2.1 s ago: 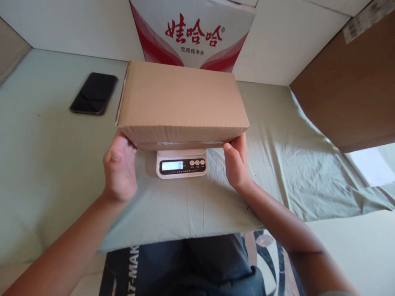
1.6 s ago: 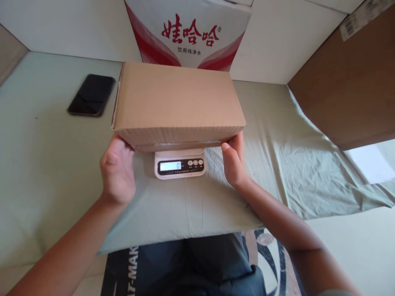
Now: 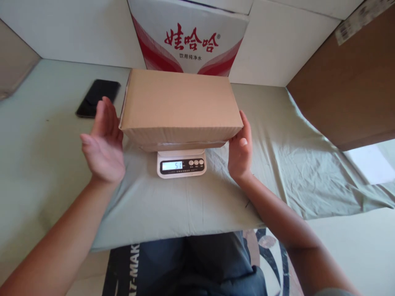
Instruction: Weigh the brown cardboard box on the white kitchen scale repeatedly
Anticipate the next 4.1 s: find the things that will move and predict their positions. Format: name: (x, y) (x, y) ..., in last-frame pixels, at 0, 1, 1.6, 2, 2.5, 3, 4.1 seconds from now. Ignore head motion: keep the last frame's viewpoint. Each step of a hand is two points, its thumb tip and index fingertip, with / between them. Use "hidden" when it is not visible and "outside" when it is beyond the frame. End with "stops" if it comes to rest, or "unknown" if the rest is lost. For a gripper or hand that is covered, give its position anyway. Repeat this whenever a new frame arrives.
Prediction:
left hand: (60, 153)/(101, 102) (76, 156)/(106, 101) (87, 153)/(112, 104) (93, 141)/(111, 104) (90, 145)/(112, 102) (92, 156)/(115, 105) (109, 138)/(144, 126)
right hand: (238, 139)/(235, 108) (238, 143)/(233, 111) (236, 144)/(227, 112) (234, 150)/(226, 117) (234, 149)/(230, 115) (235, 147)/(229, 113) (230, 148)/(218, 113)

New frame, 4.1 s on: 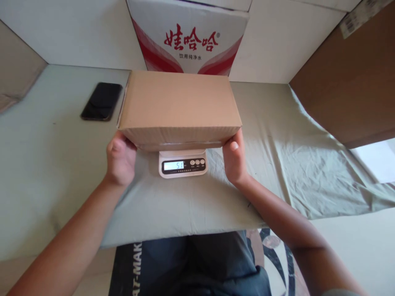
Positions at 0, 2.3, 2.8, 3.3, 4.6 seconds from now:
brown cardboard box: (180, 110) (180, 83) (180, 83) (180, 78) (186, 112)
right hand: (232, 148)/(219, 113) (213, 88)/(206, 80) unknown

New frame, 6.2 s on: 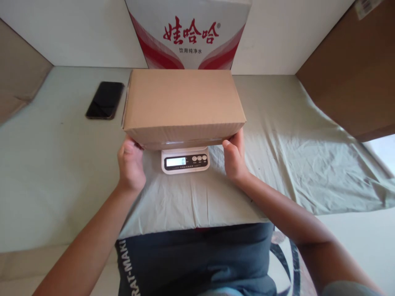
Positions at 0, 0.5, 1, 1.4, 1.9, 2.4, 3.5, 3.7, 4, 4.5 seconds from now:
left hand: (123, 144)/(151, 140) (111, 150)/(138, 122) (76, 128)/(112, 103) (82, 141)/(112, 104) (82, 145)/(115, 105) (88, 147)/(117, 105) (98, 152)/(119, 105) (99, 153)/(121, 104) (100, 152)/(122, 104) (104, 147)/(130, 104)
right hand: (230, 142)/(218, 115) (228, 141)/(223, 113) (257, 120)/(247, 98) (247, 122)/(238, 102) (244, 122)/(236, 103) (242, 123)/(233, 104) stops

